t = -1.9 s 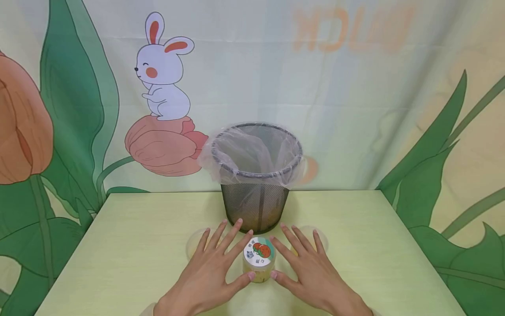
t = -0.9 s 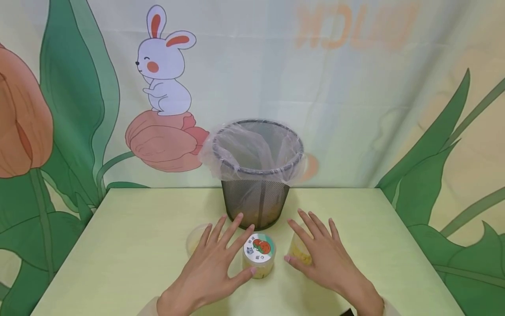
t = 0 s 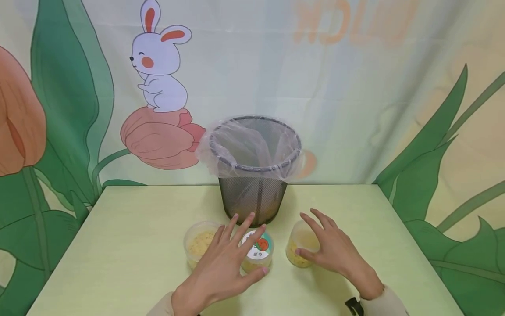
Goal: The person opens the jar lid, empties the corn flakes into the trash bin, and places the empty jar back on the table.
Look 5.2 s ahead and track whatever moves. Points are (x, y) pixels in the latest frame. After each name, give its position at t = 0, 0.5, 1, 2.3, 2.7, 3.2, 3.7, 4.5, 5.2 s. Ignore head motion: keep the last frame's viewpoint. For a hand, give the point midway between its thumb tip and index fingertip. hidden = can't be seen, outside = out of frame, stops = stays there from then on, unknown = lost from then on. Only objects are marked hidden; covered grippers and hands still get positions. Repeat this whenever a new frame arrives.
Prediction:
clear plastic jar of corn flakes: (301, 247) (301, 247) (302, 247) (296, 227) (290, 226) (283, 229) (275, 233) (267, 233) (250, 235)
translucent round jar lid: (307, 233) (307, 233) (308, 234) (314, 224) (310, 225) (301, 228) (292, 229) (282, 229) (266, 231)
left hand: (260, 236) (268, 238) (269, 236) (272, 230) unknown
right hand: (288, 224) (288, 225) (288, 224) (292, 214) (289, 213) (280, 217) (273, 219) (263, 219) (256, 218)

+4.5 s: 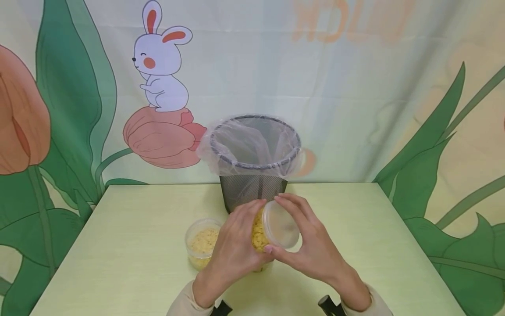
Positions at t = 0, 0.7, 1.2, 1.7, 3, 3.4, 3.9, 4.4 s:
clear plastic jar of corn flakes: (267, 228) (250, 231) (247, 231) (248, 232) (247, 248) (245, 257) (246, 235) (248, 230)
translucent round jar lid: (282, 225) (266, 226) (263, 227) (264, 230) (266, 244) (266, 254) (264, 231) (266, 225)
left hand: (264, 217) (252, 219) (246, 220) (248, 222) (252, 236) (255, 242) (251, 225) (250, 220)
right hand: (263, 215) (256, 215) (247, 213) (246, 219) (251, 246) (251, 257) (255, 214) (249, 207)

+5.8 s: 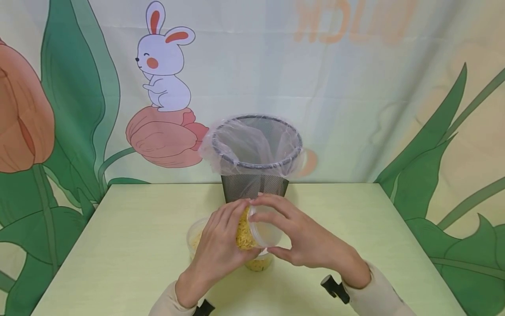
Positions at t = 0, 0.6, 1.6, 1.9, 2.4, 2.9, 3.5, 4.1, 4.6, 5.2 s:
clear plastic jar of corn flakes: (248, 227) (247, 222) (247, 218) (246, 218) (246, 220) (245, 220) (237, 211) (227, 205) (218, 199) (209, 198)
translucent round jar lid: (266, 224) (264, 218) (265, 213) (265, 214) (266, 216) (273, 215) (296, 212) (306, 223) (305, 237) (310, 246)
left hand: (251, 219) (249, 213) (249, 209) (248, 209) (251, 212) (247, 212) (236, 205) (226, 199) (219, 193) (211, 192)
right hand: (253, 227) (255, 198) (248, 203) (248, 208) (251, 218) (259, 219) (278, 209) (286, 215) (285, 227) (291, 235)

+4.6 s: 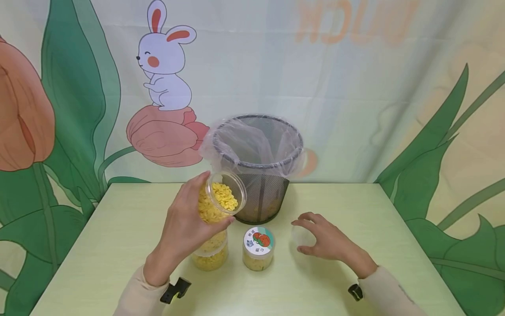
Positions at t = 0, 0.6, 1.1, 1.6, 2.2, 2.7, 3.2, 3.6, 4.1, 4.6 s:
clear plastic jar of corn flakes: (219, 198) (210, 197) (205, 195) (201, 192) (197, 184) (196, 173) (199, 159) (202, 150) (209, 143) (214, 137)
translucent round jar lid: (305, 237) (311, 246) (311, 248) stops
left hand: (219, 193) (211, 192) (207, 190) (204, 187) (200, 180) (200, 171) (202, 160) (205, 151) (211, 145) (213, 139)
right hand: (285, 227) (291, 235) (291, 238) (289, 218) (291, 191) (291, 167) (289, 150) (289, 138) (286, 135) (285, 136)

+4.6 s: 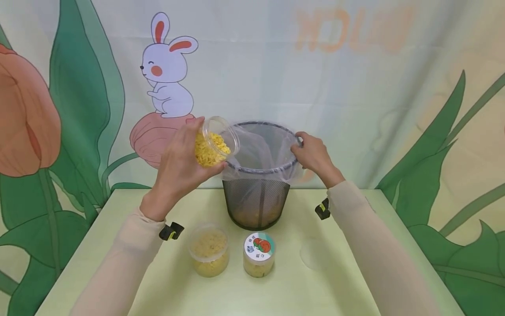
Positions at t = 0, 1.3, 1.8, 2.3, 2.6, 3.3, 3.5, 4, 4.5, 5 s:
clear plastic jar of corn flakes: (215, 143) (220, 124) (223, 121) (228, 119) (229, 119) stops
left hand: (214, 145) (220, 126) (223, 124) (228, 122) (229, 122) (231, 122) stops

